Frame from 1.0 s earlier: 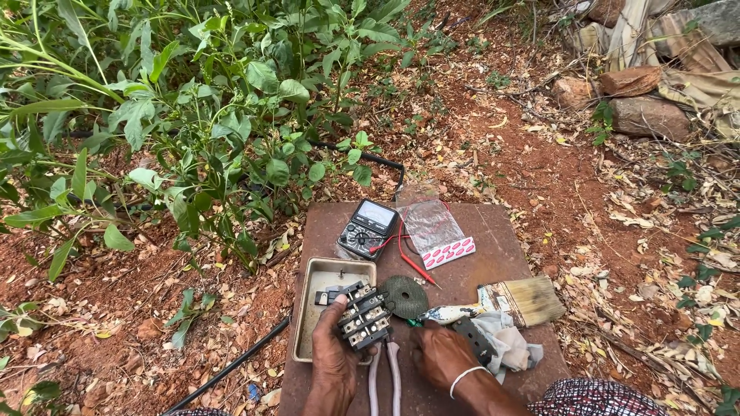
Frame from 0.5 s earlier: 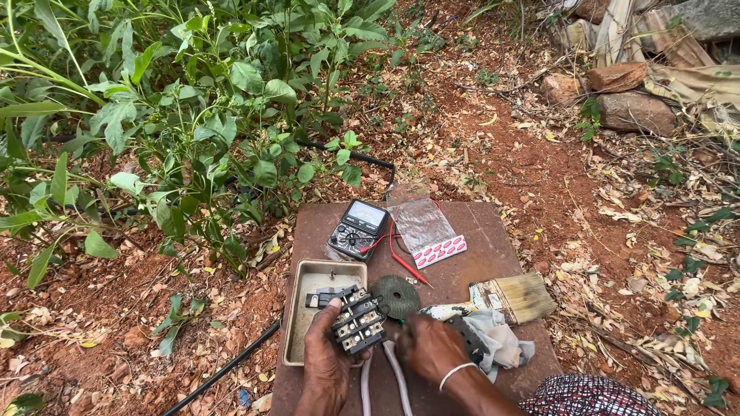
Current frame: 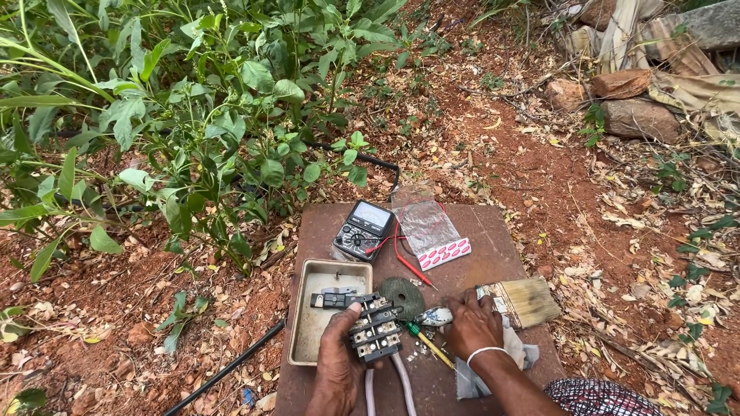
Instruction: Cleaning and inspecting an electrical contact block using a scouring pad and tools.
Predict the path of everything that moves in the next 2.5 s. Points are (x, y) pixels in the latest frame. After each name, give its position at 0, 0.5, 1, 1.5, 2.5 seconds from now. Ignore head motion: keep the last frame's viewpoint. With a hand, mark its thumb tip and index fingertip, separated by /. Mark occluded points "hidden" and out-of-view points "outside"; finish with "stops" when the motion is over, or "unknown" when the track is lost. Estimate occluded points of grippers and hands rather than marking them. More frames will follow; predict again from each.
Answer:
black electrical contact block: (375, 329) (378, 331) (379, 329) (379, 333) (407, 357)
grey cloth rag: (499, 361) (499, 361) (474, 369) (466, 340) (488, 335)
left hand: (352, 306)/(367, 313) (359, 305)/(372, 313) (360, 304)/(373, 311) (360, 308)/(372, 313) (393, 332)/(396, 326)
right hand: (445, 337)/(444, 305) (458, 294)/(464, 270) (454, 352)/(487, 299) (465, 328)/(473, 306) (428, 313)/(402, 290)

